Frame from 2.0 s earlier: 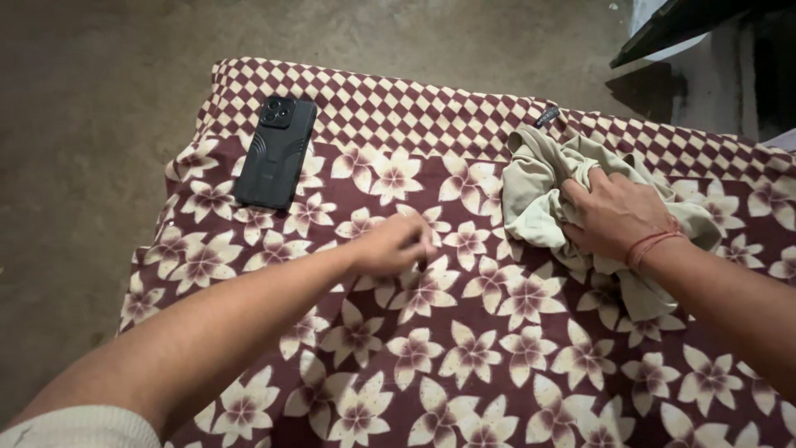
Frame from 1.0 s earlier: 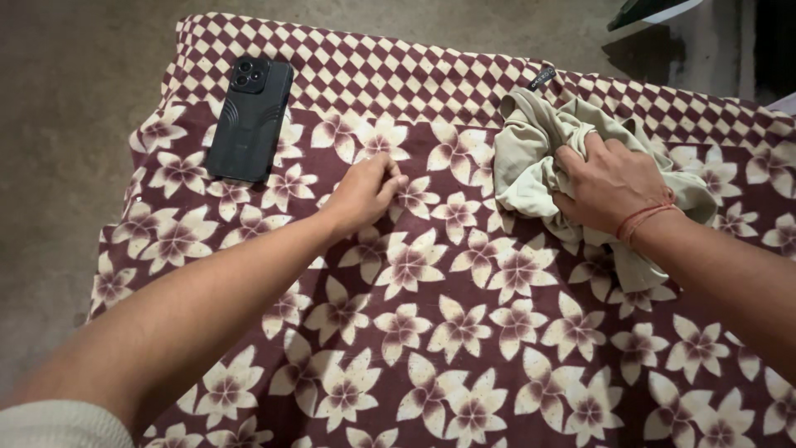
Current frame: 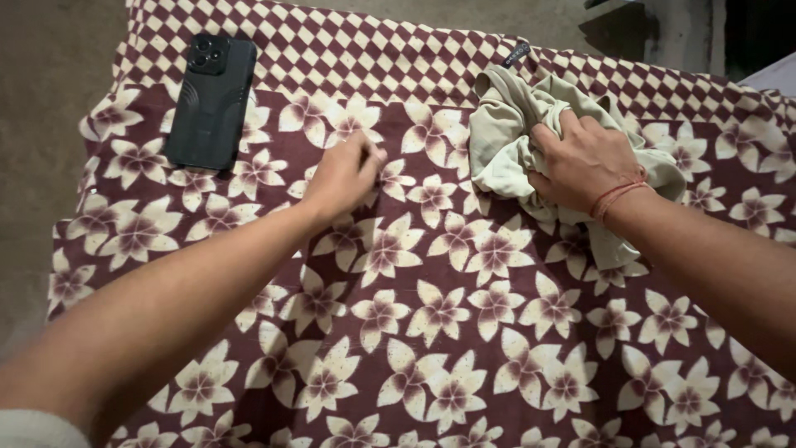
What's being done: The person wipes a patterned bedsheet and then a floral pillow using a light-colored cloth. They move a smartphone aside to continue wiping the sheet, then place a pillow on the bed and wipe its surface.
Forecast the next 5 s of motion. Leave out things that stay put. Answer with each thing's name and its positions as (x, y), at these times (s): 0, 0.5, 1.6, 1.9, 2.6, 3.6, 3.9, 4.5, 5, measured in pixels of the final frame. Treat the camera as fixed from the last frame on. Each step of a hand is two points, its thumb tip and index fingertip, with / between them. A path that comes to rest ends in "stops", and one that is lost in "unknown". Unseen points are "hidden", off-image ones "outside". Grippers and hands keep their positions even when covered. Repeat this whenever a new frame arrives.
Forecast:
pale green cloth: (553, 152) (507, 145) (457, 279) (449, 222) (442, 216) (461, 212) (438, 205) (483, 377) (541, 272)
left hand: (382, 160)/(372, 164) (383, 236)/(381, 180) (372, 215)/(370, 163) (375, 208)/(377, 153) (388, 205)/(391, 156) (387, 185)/(401, 137) (403, 178)/(412, 129) (414, 250)/(407, 203) (415, 246)/(406, 199)
right hand: (531, 174)/(544, 138) (470, 195)/(467, 165) (463, 342)/(440, 341) (488, 290)/(466, 261) (491, 284)/(463, 250) (472, 269)/(453, 219) (449, 247)/(442, 193) (450, 440)/(431, 422) (509, 318)/(493, 283)

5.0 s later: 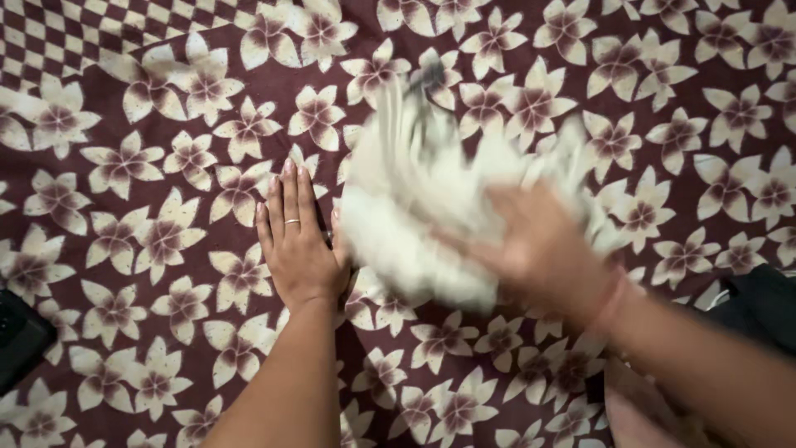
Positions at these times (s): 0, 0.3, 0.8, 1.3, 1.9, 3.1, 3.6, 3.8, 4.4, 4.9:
pale green cloth: (460, 205) (465, 349) (450, 303) (604, 155) outside stops
black and neon yellow security vest: (752, 317) (752, 317) (752, 317) (752, 317) (752, 317) outside outside hidden hidden hidden
plaid pillow: (641, 411) (641, 411) (641, 411) (641, 411) (641, 411) (641, 411) outside outside outside (535, 9)
left hand: (335, 213)/(299, 169) (334, 211)/(300, 163) (335, 210)/(298, 163) (345, 196)/(305, 155) (481, 215)/(435, 158) (670, 426)/(661, 356) outside/(666, 353) outside/(723, 425) (454, 226)/(447, 199) (344, 77)/(284, 48)
right hand: (457, 248)/(425, 222) (462, 361)/(428, 351) (458, 322)/(415, 324) (602, 194)/(583, 159) (621, 426)/(615, 369) outside outside outside unknown

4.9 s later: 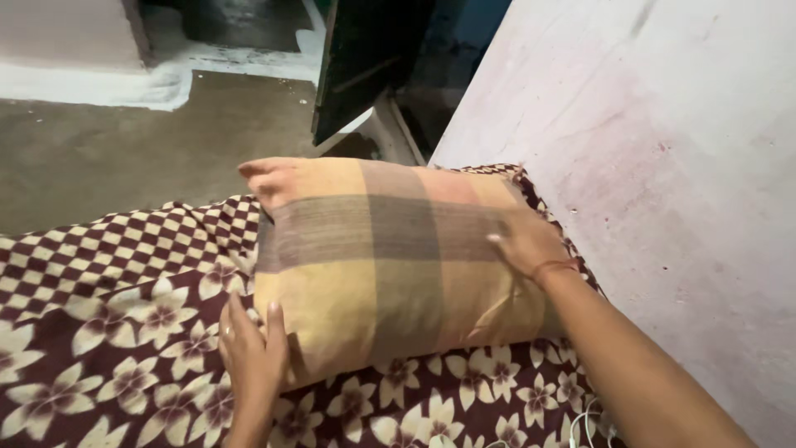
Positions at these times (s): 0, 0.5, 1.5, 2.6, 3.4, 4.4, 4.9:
plaid pillow: (398, 261) (414, 255) (438, 257) (442, 256) (456, 249) stops
white charger with cable: (582, 431) (582, 431) (582, 431) (582, 431) (582, 431) (629, 223) (502, 217)
small clear snack packet: hidden hidden hidden hidden hidden (535, 335) (517, 414)
left hand: (278, 309)/(235, 294) (303, 243)/(288, 255) (355, 255)/(334, 252) (264, 315)/(245, 279) (361, 348)/(332, 300) (394, 389)/(375, 341) (400, 386)/(382, 338)
right hand: (490, 246)/(499, 223) (558, 234)/(574, 248) (575, 249)/(592, 236) (501, 268)/(514, 232) (458, 399)/(451, 353) (615, 236)/(630, 210) (542, 318)/(540, 280)

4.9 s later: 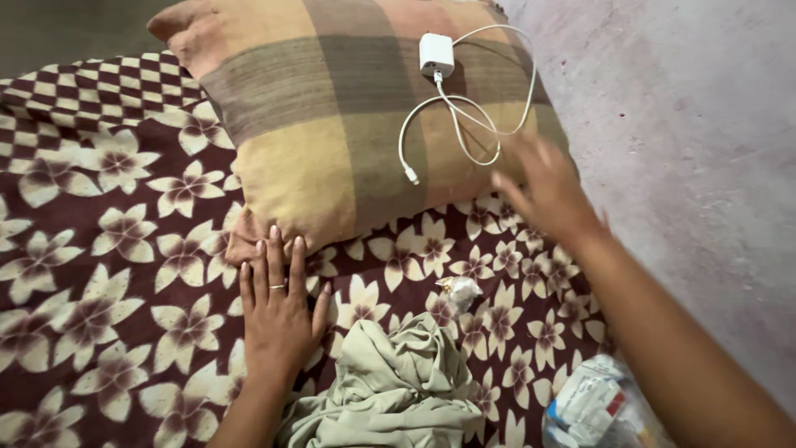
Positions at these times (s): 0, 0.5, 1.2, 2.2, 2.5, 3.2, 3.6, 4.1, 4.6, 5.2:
pale green cloth: (392, 392) (392, 392) (392, 392) (392, 392) (392, 392) (392, 392) (392, 392) (423, 347) (501, 265) (441, 322)
small clear snack packet: (459, 292) (471, 276) (490, 258) (378, 29) (352, 63) stops
clear plastic bag with boxes: (595, 406) (595, 406) (595, 406) (595, 406) (588, 396) (561, 52) outside (522, 22) stops
left hand: (327, 287)/(295, 238) (323, 286)/(289, 238) (325, 287)/(291, 235) (326, 287)/(291, 237) (328, 285)/(294, 235) (326, 286)/(292, 235) (328, 285)/(292, 235) (318, 297)/(297, 240) (301, 287)/(282, 244) (312, 287)/(276, 245)
right hand: (486, 185)/(484, 139) (466, 289)/(453, 264) (506, 255)/(479, 241) (516, 235)/(519, 198) (600, 414)/(592, 357) (644, 69)/(626, 72) (450, 141)/(462, 96) (441, 340)/(423, 326) (494, 300)/(483, 258) (606, 255)/(621, 240)

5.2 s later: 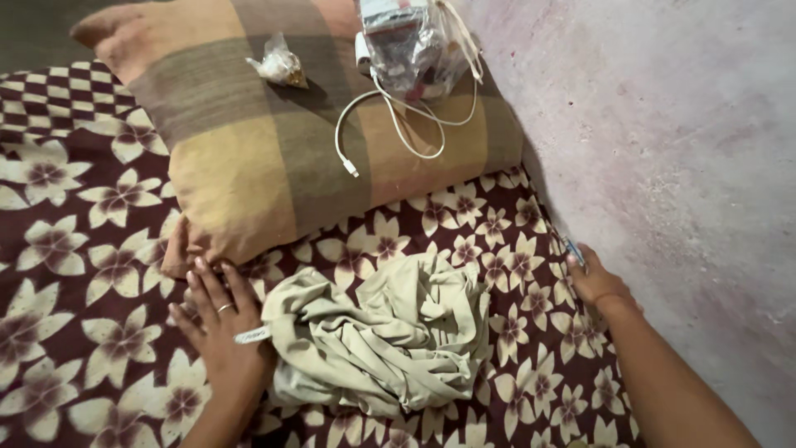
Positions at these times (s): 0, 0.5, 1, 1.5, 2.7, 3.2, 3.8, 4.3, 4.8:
pale green cloth: (383, 336) (383, 336) (383, 336) (407, 313) (557, 291) (461, 303) (466, 295) (498, 286) (498, 286)
left hand: (261, 305)/(220, 263) (270, 308)/(224, 267) (286, 318)/(228, 271) (284, 311)/(231, 274) (293, 319)/(245, 277) (313, 313)/(297, 269) (325, 313)/(314, 275) (321, 279)/(315, 246) (477, 335)/(479, 291)
right hand: (567, 256)/(583, 241) (563, 258)/(570, 249) (555, 237)/(571, 223) (417, 322)/(381, 302) (550, 296)/(552, 257) (462, 374)/(442, 311) (473, 342)/(437, 307) outside outside

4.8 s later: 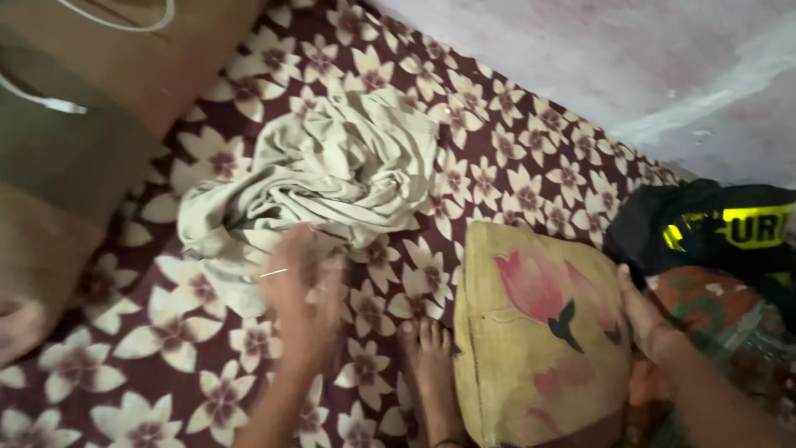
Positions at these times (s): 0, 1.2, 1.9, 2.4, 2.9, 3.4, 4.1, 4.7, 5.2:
yellow pillow with pink flowers: (545, 336) (582, 307) (317, 302) (247, 372) (287, 317) (258, 306) stops
left hand: (327, 268)/(298, 226) (436, 264)/(379, 258) (235, 420)/(239, 347) (336, 402)/(247, 351) (136, 389)/outside (51, 368)/outside outside (26, 315)/outside (29, 315)/outside
right hand: (623, 268)/(602, 284) (643, 174)/(652, 198) unknown

